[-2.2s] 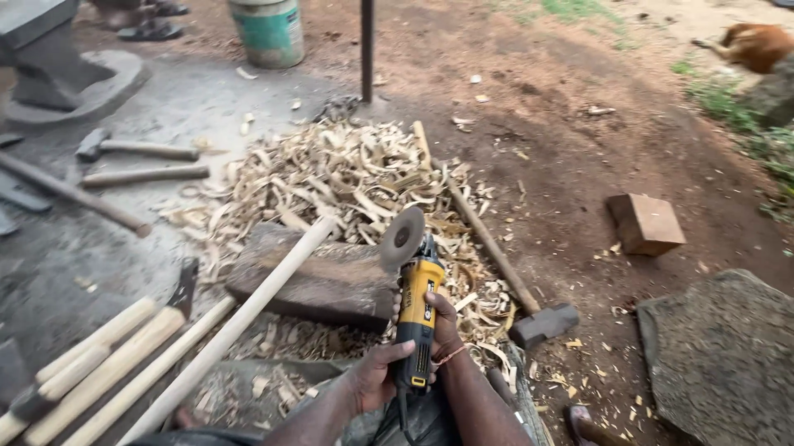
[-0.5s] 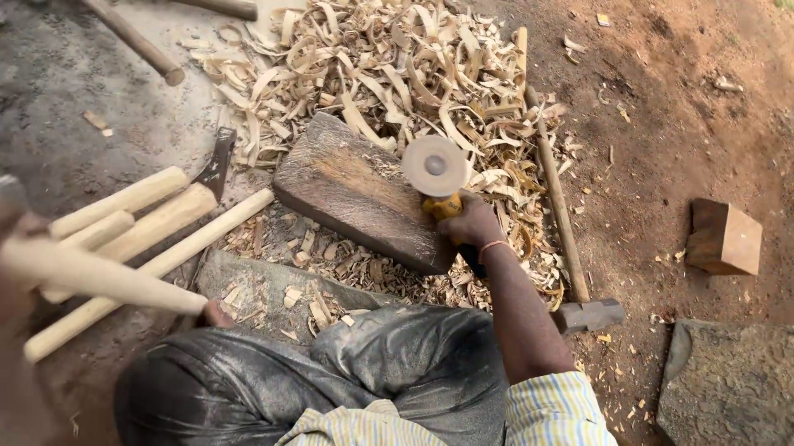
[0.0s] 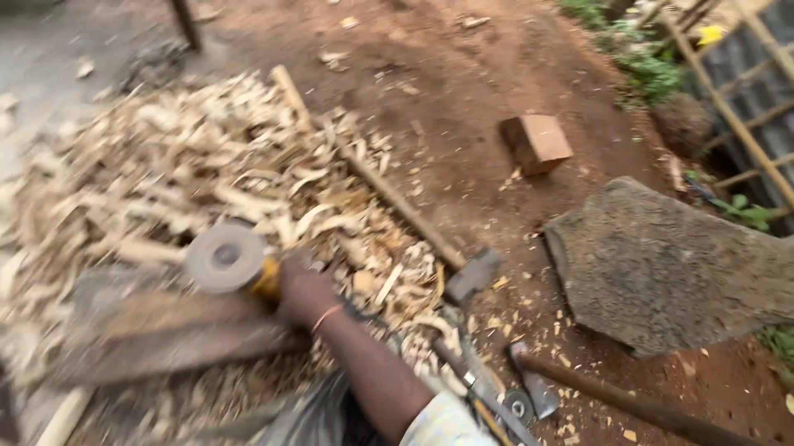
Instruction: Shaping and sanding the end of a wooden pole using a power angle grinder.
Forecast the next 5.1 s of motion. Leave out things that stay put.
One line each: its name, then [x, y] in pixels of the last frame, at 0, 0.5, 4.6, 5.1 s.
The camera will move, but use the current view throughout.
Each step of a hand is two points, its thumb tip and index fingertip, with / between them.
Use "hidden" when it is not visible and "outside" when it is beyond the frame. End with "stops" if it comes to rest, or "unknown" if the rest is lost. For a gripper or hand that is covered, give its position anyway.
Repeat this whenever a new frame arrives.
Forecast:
yellow and black angle grinder: [261, 280] [260, 287] [305, 301] [305, 301]
right hand: [286, 308]/[290, 275] [276, 324]/[288, 285] unknown

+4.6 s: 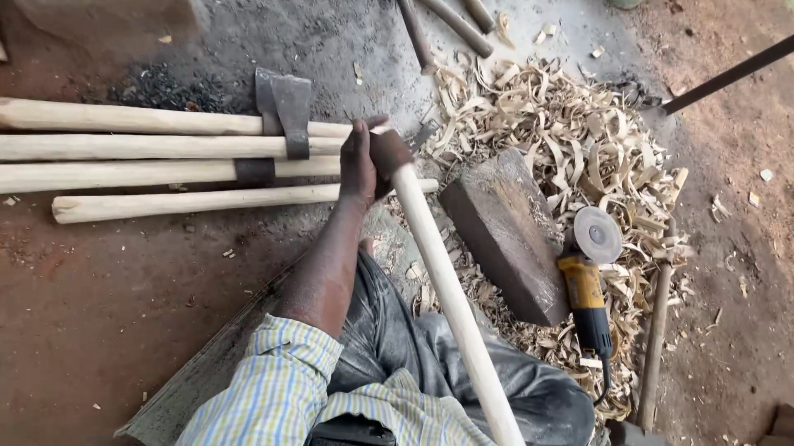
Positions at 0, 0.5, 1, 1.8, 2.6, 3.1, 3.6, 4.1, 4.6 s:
pale wooden pole: [453, 304] [463, 140] [463, 139] [445, 139] [565, 129] [732, 153] [652, 156] [789, 392] outside
rusty metal tool head: [390, 151] [466, 238] [468, 240] [444, 198] [516, 190] [526, 204] [531, 268] outside outside
left hand: [360, 129]/[382, 120] [480, 205]/[477, 183] [468, 209]/[483, 194] [435, 165]/[463, 165] [552, 168]/[543, 154] [669, 145]/[650, 116] [630, 100]/[603, 102] [632, 272]/[642, 284] [639, 229]/[641, 259]

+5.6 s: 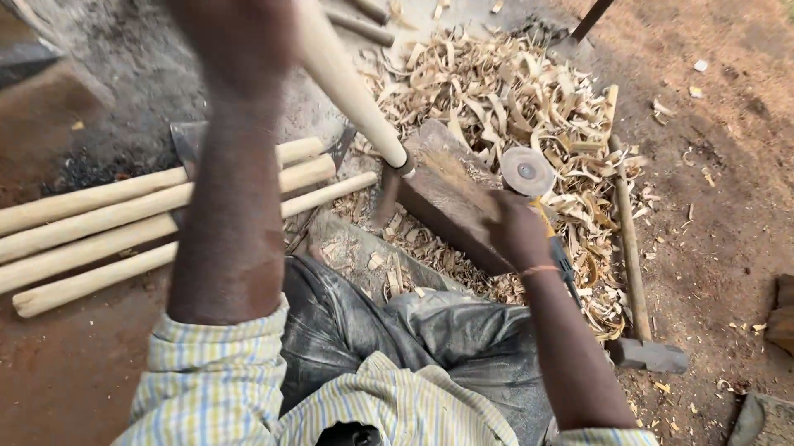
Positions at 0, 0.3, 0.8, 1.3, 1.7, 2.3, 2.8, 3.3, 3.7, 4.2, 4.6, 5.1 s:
yellow and black angle grinder: [541, 221] [527, 223] [563, 252] [473, 237] [457, 193] [434, 218] [442, 220] [480, 257] [502, 260] [563, 240] [511, 205] [477, 200]
pale wooden pole: [335, 68] [251, 70] [300, 191] [258, 213] [258, 213] [258, 213] [258, 213] [258, 213] [258, 213] [258, 213] [269, 227] [265, 231]
left hand: outside [397, 25]/outside [403, 170]/[399, 156] [494, 245]/[494, 232] [456, 211]/[482, 213] [442, 238]/[461, 235] [445, 241]/[468, 237] [486, 299]/[498, 269] [494, 325]/[500, 291] [363, 251]/[354, 210] [277, 253]/[271, 232] [273, 261]/[274, 237]
right hand: [481, 221]/[490, 194] [525, 262]/[552, 229] [552, 299]/[562, 284] [470, 323]/[492, 287] [472, 301]/[497, 254] [436, 317]/[456, 273] [456, 316]/[474, 281] [490, 267]/[486, 246] [492, 270]/[490, 254] [540, 252]/[552, 231] [501, 230]/[521, 204] [470, 227]/[488, 200]

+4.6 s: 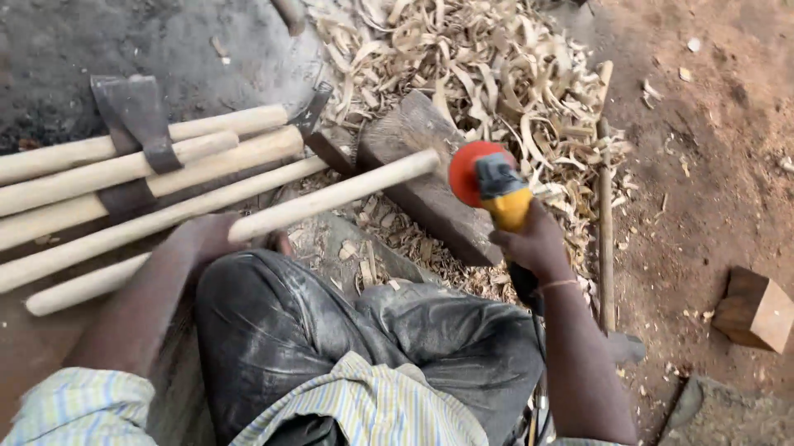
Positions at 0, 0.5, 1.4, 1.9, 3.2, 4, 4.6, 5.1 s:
yellow and black angle grinder: [506, 208] [470, 199] [461, 201] [494, 198] [461, 199] [450, 210] [473, 208] [491, 214]
pale wooden pole: [238, 230] [233, 236] [230, 230] [224, 254] [222, 243] [211, 260] [244, 246] [260, 244]
left hand: [247, 250]/[239, 224] [243, 259]/[243, 231] [233, 255]/[240, 229] [240, 262]/[236, 245] [238, 265]/[234, 250] [242, 272]/[231, 254] [245, 268]/[239, 244] [245, 271]/[246, 239]
right hand: [494, 235]/[516, 207] [460, 227]/[480, 198] [454, 229]/[476, 197] [481, 224]/[503, 194] [454, 221]/[470, 192] [451, 234]/[461, 201] [455, 230]/[473, 212] [460, 247]/[472, 224]

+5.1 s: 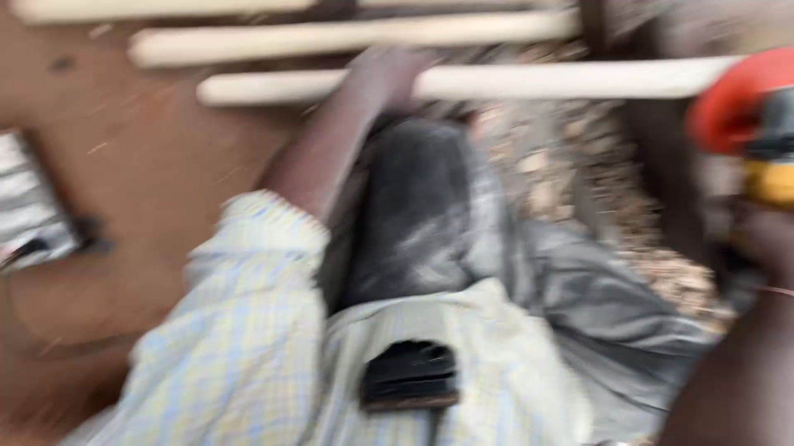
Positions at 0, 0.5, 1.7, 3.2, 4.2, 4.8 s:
yellow and black angle grinder: [769, 173] [758, 157] outside [716, 127] [718, 130] [786, 152]
pale wooden pole: [471, 83] [404, 72] [460, 58] [399, 64] [401, 59] [402, 73]
left hand: [421, 104]/[435, 66] [403, 96]/[404, 72] [422, 96]/[421, 42] [388, 73]/[390, 55] [394, 80]/[402, 53] [415, 99]/[405, 80]
right hand: [681, 193]/[721, 172] [711, 181]/[780, 148] [686, 185]/[727, 167] [688, 153]/[746, 137] [688, 164]/[743, 125] [742, 186]/outside

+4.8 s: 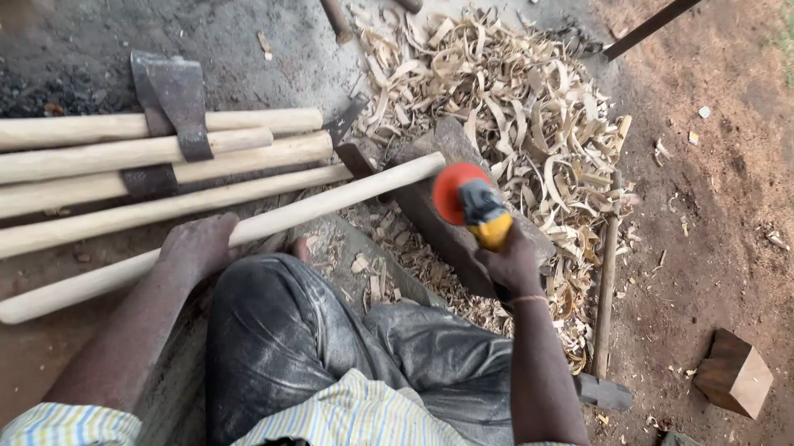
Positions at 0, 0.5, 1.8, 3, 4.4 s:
yellow and black angle grinder: [490, 227] [469, 215] [444, 225] [453, 218] [478, 228]
left hand: [246, 253]/[234, 240] [233, 252]/[229, 231] [237, 255]/[229, 236] [216, 247]/[218, 237] [240, 257]/[234, 233]
right hand: [481, 252]/[499, 222] [456, 235]/[473, 210] [434, 246]/[453, 222] [454, 243]/[469, 217] [454, 247]/[486, 226]

